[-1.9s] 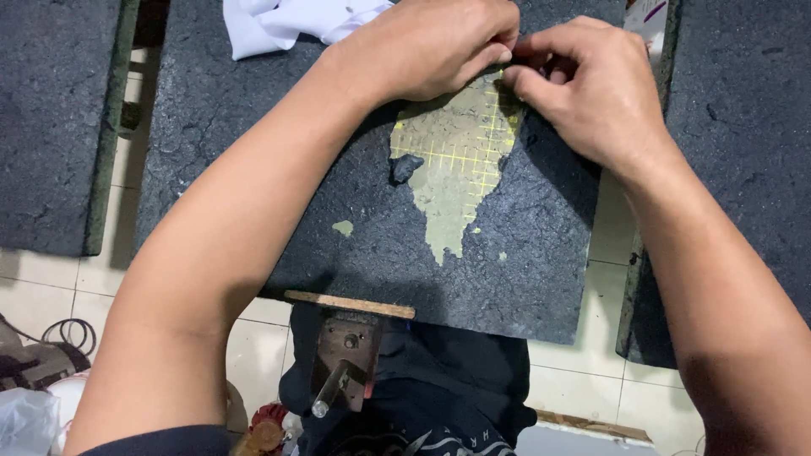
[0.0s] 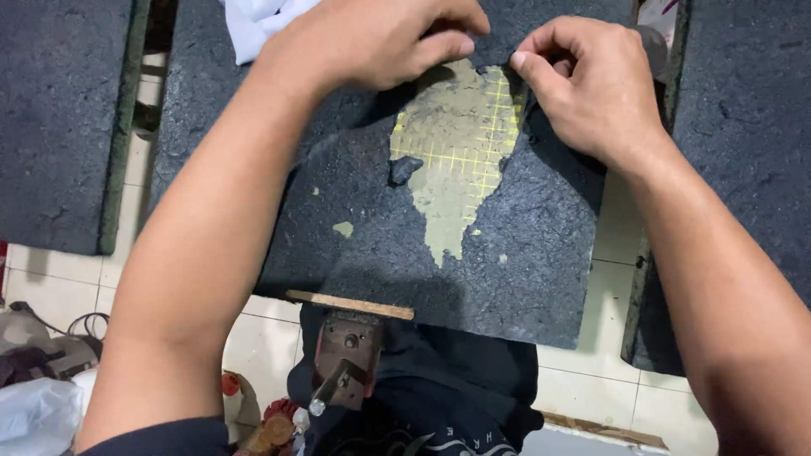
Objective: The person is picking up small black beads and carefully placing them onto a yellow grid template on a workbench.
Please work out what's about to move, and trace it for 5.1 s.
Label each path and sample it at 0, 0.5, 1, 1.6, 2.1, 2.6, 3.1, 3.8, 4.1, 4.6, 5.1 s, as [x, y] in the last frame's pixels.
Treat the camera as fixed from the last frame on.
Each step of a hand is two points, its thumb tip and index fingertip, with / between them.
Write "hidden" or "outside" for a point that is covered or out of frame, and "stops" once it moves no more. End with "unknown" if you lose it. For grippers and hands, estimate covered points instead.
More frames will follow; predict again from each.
left hand: [468, 46]/[477, 36] [397, 169]/[397, 138] [398, 182]/[393, 175] [384, 179]/[393, 162] [396, 169]/[399, 161] [393, 185]/[409, 171] [385, 173]/[406, 169] [496, 78]/[508, 43] [512, 67]/[501, 61] [520, 57]/[504, 54] [493, 73]/[513, 32]
right hand: [519, 54]/[523, 68] [519, 56]/[526, 64] [518, 61]/[524, 66] [517, 64]/[525, 64] [517, 69]/[521, 68] [517, 72]/[522, 70] [519, 70]/[523, 69] [520, 50]/[523, 61] [528, 45]/[524, 52] [513, 78]/[531, 66] [527, 58]/[532, 77]

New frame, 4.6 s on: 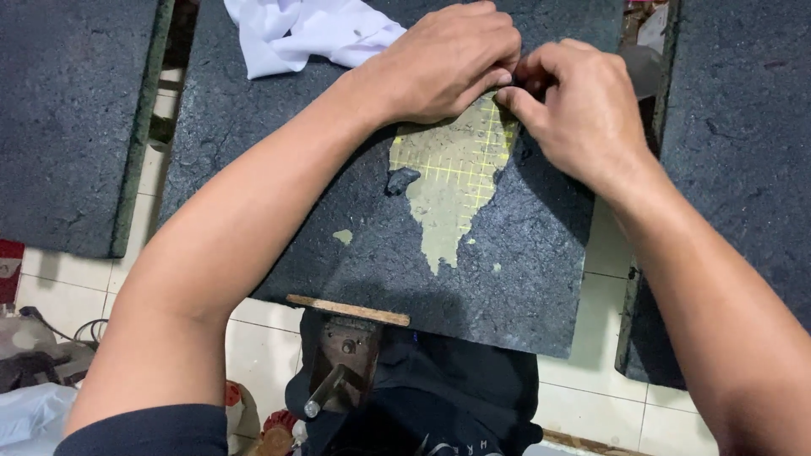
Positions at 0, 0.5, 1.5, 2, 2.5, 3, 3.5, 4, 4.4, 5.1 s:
peeled scrap of black coating: [517, 84] [512, 86] [503, 71] [502, 82] [505, 79] [506, 76] [507, 78] [510, 87] stops
left hand: [510, 74]/[495, 71] [485, 89]/[503, 50] [479, 66]/[475, 64] unknown
right hand: [504, 93]/[522, 82] [518, 75]/[523, 93] [511, 76]/[524, 78] [508, 71]/[519, 80] [518, 57]/[519, 67] [515, 69]/[514, 78] [514, 66]/[515, 77] [449, 207]/[411, 187] [438, 212]/[408, 187] [578, 37]/[572, 41]

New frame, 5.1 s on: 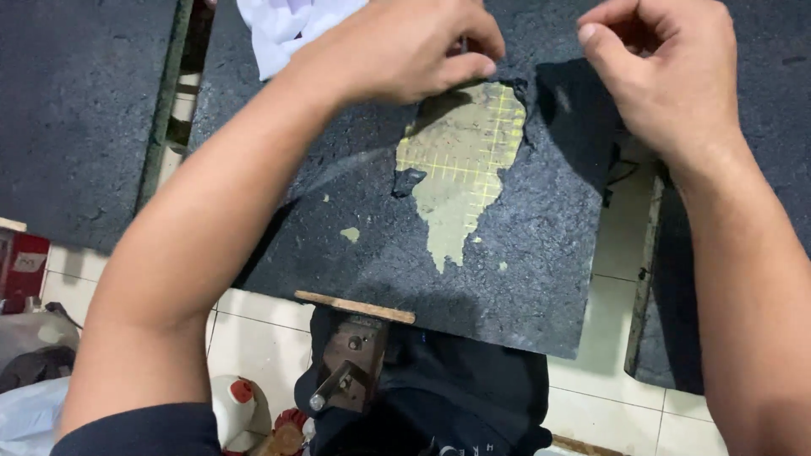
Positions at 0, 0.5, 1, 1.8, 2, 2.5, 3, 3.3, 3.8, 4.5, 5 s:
peeled scrap of black coating: [518, 87] [520, 90] [532, 77] [524, 79] [516, 77] [508, 85] [519, 77] [531, 97] [517, 90] [522, 87] [527, 95]
left hand: [494, 72]/[494, 65] [513, 91]/[507, 83] [520, 53]/[510, 55] [540, 64]/[517, 49] [510, 71]/[491, 58] [479, 77]/[471, 72] [476, 96]/[473, 85] [477, 102]/[475, 85] [478, 98]/[476, 82] [473, 100]/[473, 82] [470, 101]/[473, 82]
right hand: [579, 34]/[574, 38] [566, 34]/[570, 54] [553, 25]/[569, 52] [574, 60]/[563, 47] [507, 85]/[521, 49] [501, 89]/[535, 80] [522, 76]/[548, 87] [535, 87]/[554, 110] [515, 109]/[521, 74] [533, 88]/[542, 95] [539, 92]/[547, 101]

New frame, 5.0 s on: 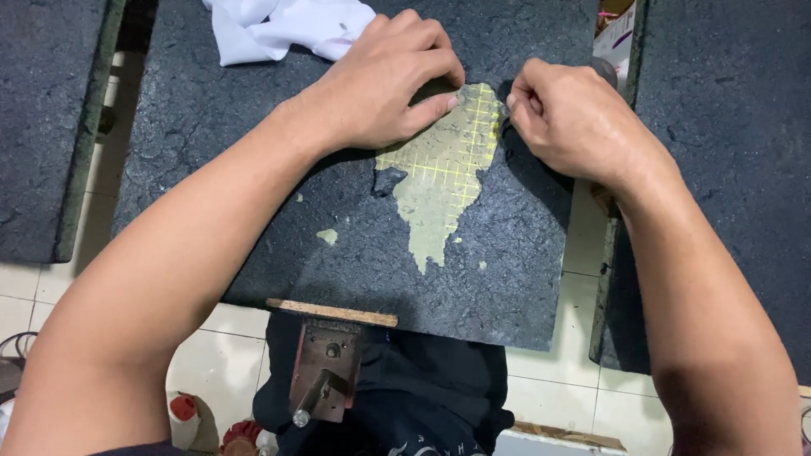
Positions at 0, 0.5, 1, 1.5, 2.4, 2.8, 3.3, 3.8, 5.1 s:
peeled scrap of black coating: [504, 101] [518, 108] [541, 83] [537, 85] [514, 112] [499, 135] [497, 125] [516, 128] [544, 130]
left hand: [454, 104]/[457, 85] [457, 99]/[458, 84] [547, 97]/[481, 99] [516, 109]/[499, 115] [494, 124]/[485, 114] [502, 86]/[483, 94] [502, 162]/[484, 135] [508, 158]/[498, 136] [503, 138]/[486, 152]
right hand: [519, 100]/[524, 108] [531, 100]/[523, 96] [553, 59]/[538, 69] [548, 65]/[533, 78] [530, 110]/[518, 102] [512, 146]/[497, 135] [510, 129]/[511, 135] [540, 128]/[520, 119] [530, 103]/[539, 94]

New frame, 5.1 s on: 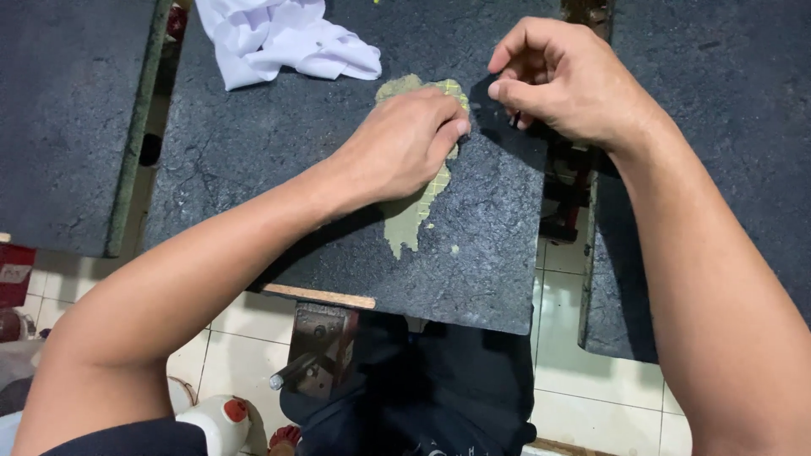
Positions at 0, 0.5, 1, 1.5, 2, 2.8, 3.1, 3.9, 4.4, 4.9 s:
peeled scrap of black coating: [509, 114] [489, 105] [486, 118] [492, 123] [496, 99] [479, 97] [473, 96] [472, 100] hidden hidden
left hand: [463, 124]/[454, 140] [474, 150]/[467, 127] [464, 140]/[462, 146] [468, 151]/[463, 153] [471, 149]/[470, 151] [478, 181]/[481, 147] [455, 162]/[459, 164] [458, 177]/[462, 144] [322, 184]/[327, 154] [336, 161]/[342, 148]
right hand: [488, 89]/[495, 79] [481, 89]/[496, 102] [486, 111]/[490, 121] [488, 115]/[490, 116] [500, 92]/[497, 95] [470, 98]/[483, 107] [473, 101]/[494, 99] [472, 106]/[470, 88] [390, 179]/[384, 164] [400, 179]/[366, 164]

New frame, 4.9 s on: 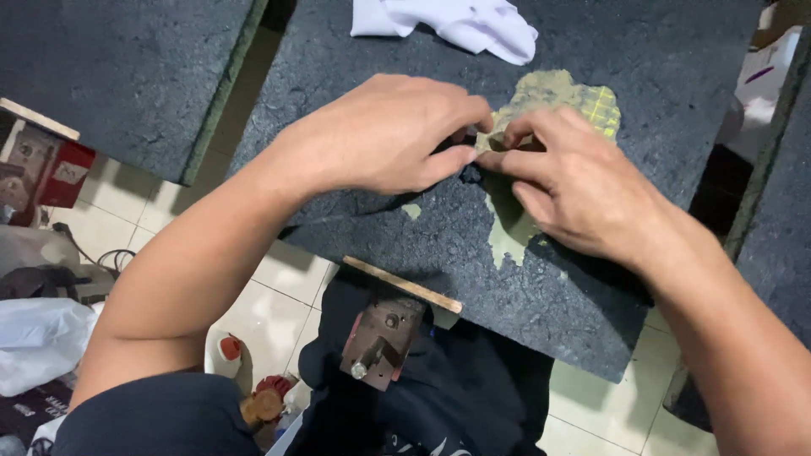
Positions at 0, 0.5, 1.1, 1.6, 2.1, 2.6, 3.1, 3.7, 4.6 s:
left hand: [471, 149]/[476, 134] [626, 133]/[576, 120] [587, 166]/[579, 160] [606, 173]/[578, 173] [591, 173]/[579, 165] [593, 186]/[567, 182] [549, 159]/[555, 125] [475, 153]/[477, 150] [520, 165]/[488, 131]
right hand: [519, 182]/[484, 156] [772, 33]/[739, 27] [711, 63]/[666, 56] [720, 75]/[671, 63] [708, 76]/[658, 70] [617, 147]/[596, 130] [605, 168]/[590, 162] [604, 160]/[588, 156] [616, 162]/[611, 145]

